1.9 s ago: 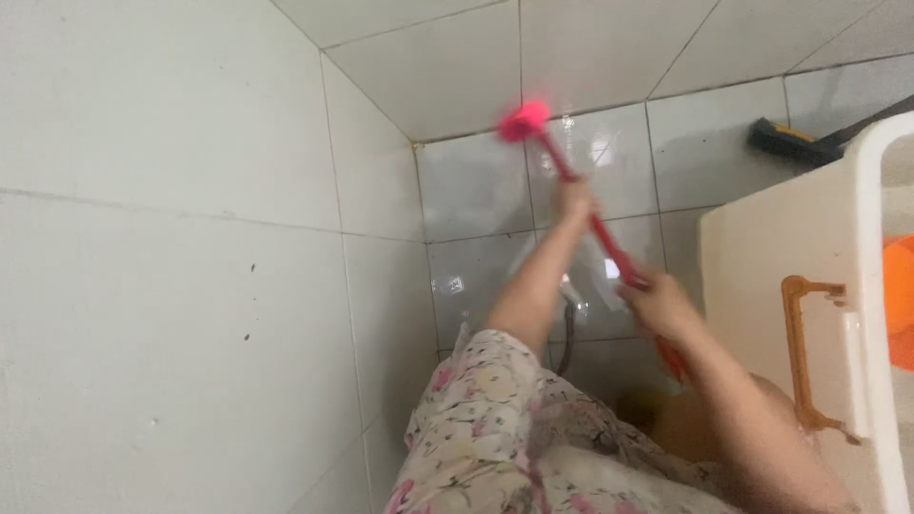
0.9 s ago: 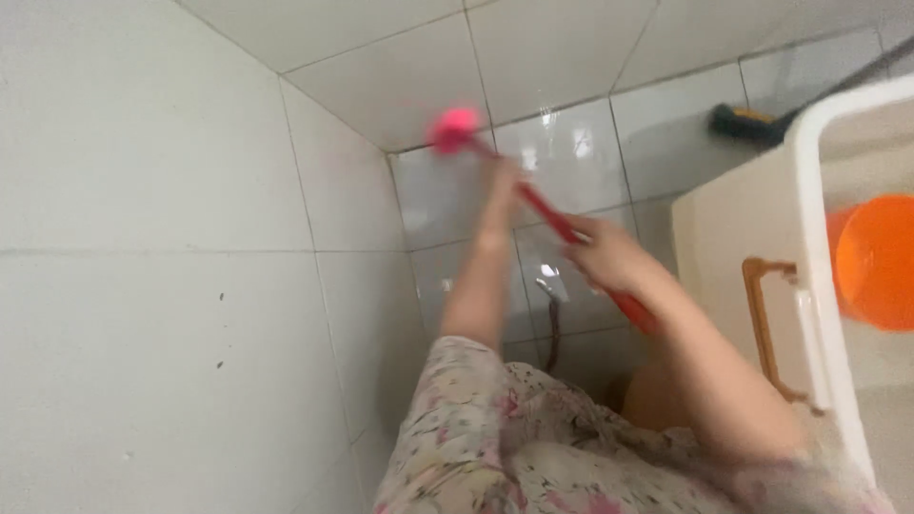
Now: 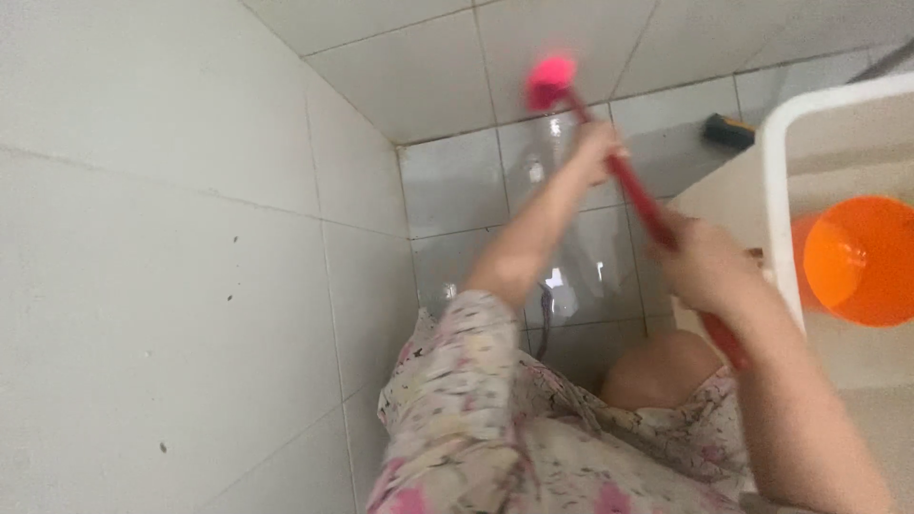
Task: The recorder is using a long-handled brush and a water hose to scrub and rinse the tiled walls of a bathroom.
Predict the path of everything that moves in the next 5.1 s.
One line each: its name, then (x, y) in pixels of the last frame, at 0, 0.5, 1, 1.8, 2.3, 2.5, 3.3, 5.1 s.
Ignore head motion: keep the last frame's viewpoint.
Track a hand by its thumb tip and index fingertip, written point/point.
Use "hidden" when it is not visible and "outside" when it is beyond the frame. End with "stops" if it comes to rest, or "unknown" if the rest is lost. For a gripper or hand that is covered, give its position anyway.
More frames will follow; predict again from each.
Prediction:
red long-handled brush with pink head: (634, 193) (505, 190) (706, 174) (679, 148) (670, 121) (722, 118) (800, 269) outside
left hand: (613, 130)/(606, 133) (481, 120)/(478, 124) (662, 93)/(659, 103) (630, 64)/(622, 75) (682, 141)/(682, 161) (729, 141)/(739, 165) (851, 247)/(863, 267) outside
right hand: (647, 250)/(650, 211) (564, 261)/(554, 204) (759, 283)/(763, 212) (754, 219)/(742, 162) (724, 181)/(700, 200) (882, 166)/(820, 160) outside unknown

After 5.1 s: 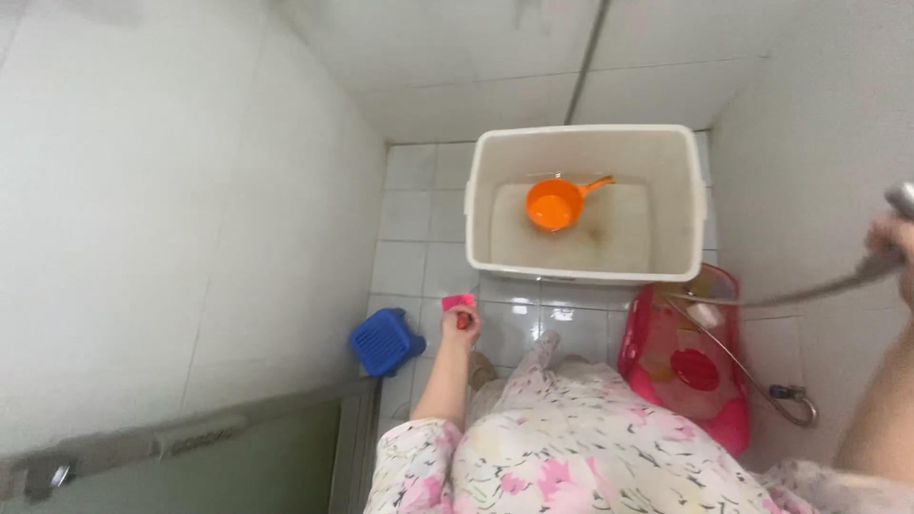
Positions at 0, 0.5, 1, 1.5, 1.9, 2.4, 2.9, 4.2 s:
red long-handled brush with pink head: (461, 313) (450, 321) (449, 315) (446, 322) (445, 320) (444, 315) (449, 307) (448, 305)
metal spray nozzle with hose: hidden (743, 127) (760, 121) (719, 109) (682, 99) (672, 112) (672, 118) (765, 131)
left hand: (465, 297)/(461, 297) (451, 304)/(451, 302) (449, 298)/(448, 298) (447, 304)/(445, 304) (445, 305)/(442, 304) (445, 297)/(442, 295) (450, 290)/(449, 290) (452, 287)/(451, 283)

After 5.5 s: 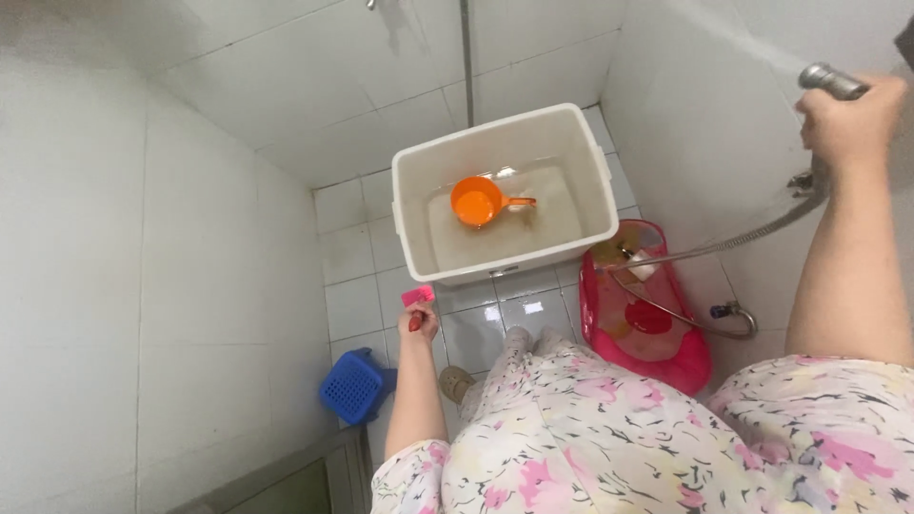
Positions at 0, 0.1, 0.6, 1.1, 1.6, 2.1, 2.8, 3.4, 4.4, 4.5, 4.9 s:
red long-handled brush with pink head: (417, 310) (420, 309) (424, 304) (427, 304) (410, 313) (398, 328) (376, 335) (367, 333) (383, 367) (382, 367) (380, 374)
metal spray nozzle with hose: (833, 86) (848, 97) (876, 127) (825, 88) (816, 160) hidden hidden (740, 158) (419, 280) (413, 281) (415, 272)
left hand: (419, 293)/(419, 289) (421, 293)/(422, 287) (423, 290)/(421, 287) (426, 290)/(433, 284) (409, 301)/(412, 291) (395, 311)/(401, 313) (381, 321)/(386, 326) (369, 325)/(369, 332) (390, 377)/(397, 377) (391, 381)/(397, 378) (389, 392)/(397, 389)
right hand: (815, 114)/(815, 117) (826, 125)/(822, 129) (856, 149)/(865, 144) (801, 97)/(806, 87) (782, 176)/(827, 169) (441, 351)/(418, 317) (522, 286)/(523, 264) (719, 167)/(760, 139) (410, 292)/(422, 286) (404, 293)/(418, 287) (407, 280)/(421, 275)

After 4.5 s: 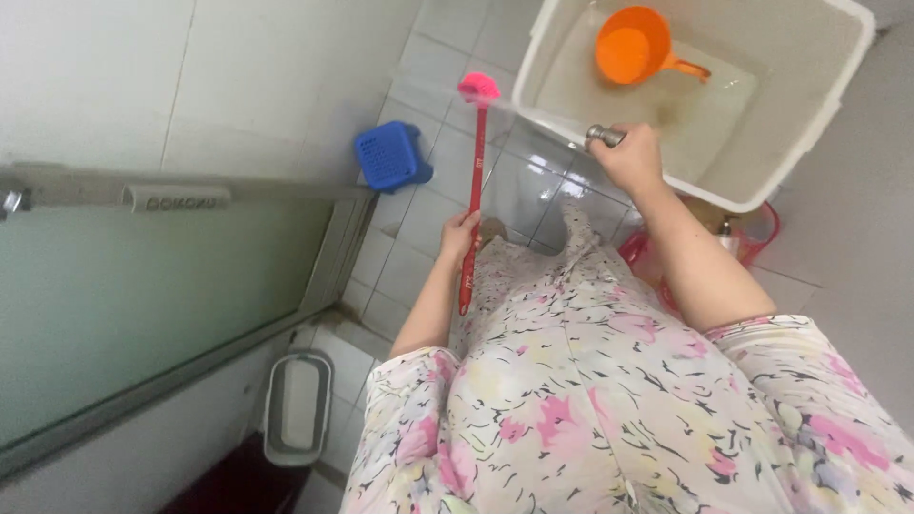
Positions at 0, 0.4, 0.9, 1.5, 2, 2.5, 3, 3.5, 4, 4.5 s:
red long-handled brush with pink head: (476, 190) (468, 195) (471, 191) (471, 191) (471, 189) (471, 188) (462, 193) (456, 212) (455, 209) (463, 194)
metal spray nozzle with hose: (607, 136) (614, 126) (624, 115) (615, 110) (612, 114) (609, 111) (609, 116) (601, 125) (604, 128) (689, 172)
left hand: (478, 210)/(482, 210) (468, 218)/(475, 220) (466, 226)/(471, 229) (463, 233)/(469, 235) (462, 236)/(466, 239) (461, 236)/(466, 239) (453, 245)/(448, 231) (445, 234)/(446, 218) (445, 237)/(446, 218) (451, 229)/(443, 213)
right hand: (589, 143)/(603, 146) (600, 129)/(613, 135) (610, 118)/(623, 122) (603, 111)/(617, 117) (597, 120)/(616, 123) (594, 117)/(608, 117) (595, 122)/(612, 123) (588, 135)/(603, 133) (590, 136)/(605, 133) (672, 192)/(674, 176)

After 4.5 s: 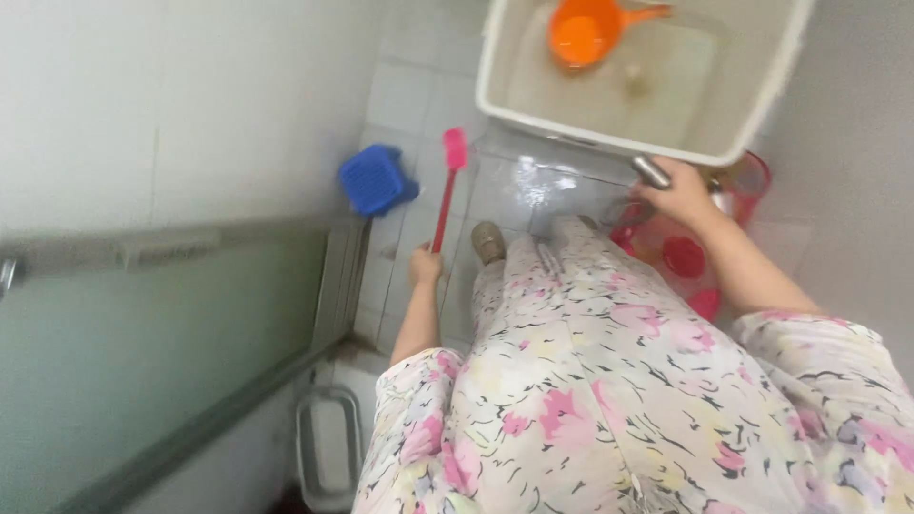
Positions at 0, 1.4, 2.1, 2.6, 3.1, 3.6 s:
red long-handled brush with pink head: (444, 211) (477, 186) (418, 151) (419, 150) (374, 151) (374, 151)
left hand: (436, 246)/(427, 231) (480, 168)/(489, 166) (401, 232)/(419, 231) (409, 217)/(414, 216) (299, 220)/(318, 178) (234, 233)/(246, 176)
right hand: (639, 192)/(640, 177) (482, 230)/(476, 175) (405, 150)/(408, 140) (398, 141)/(398, 124) (379, 81)/(352, 113) (347, 69)/(294, 102)

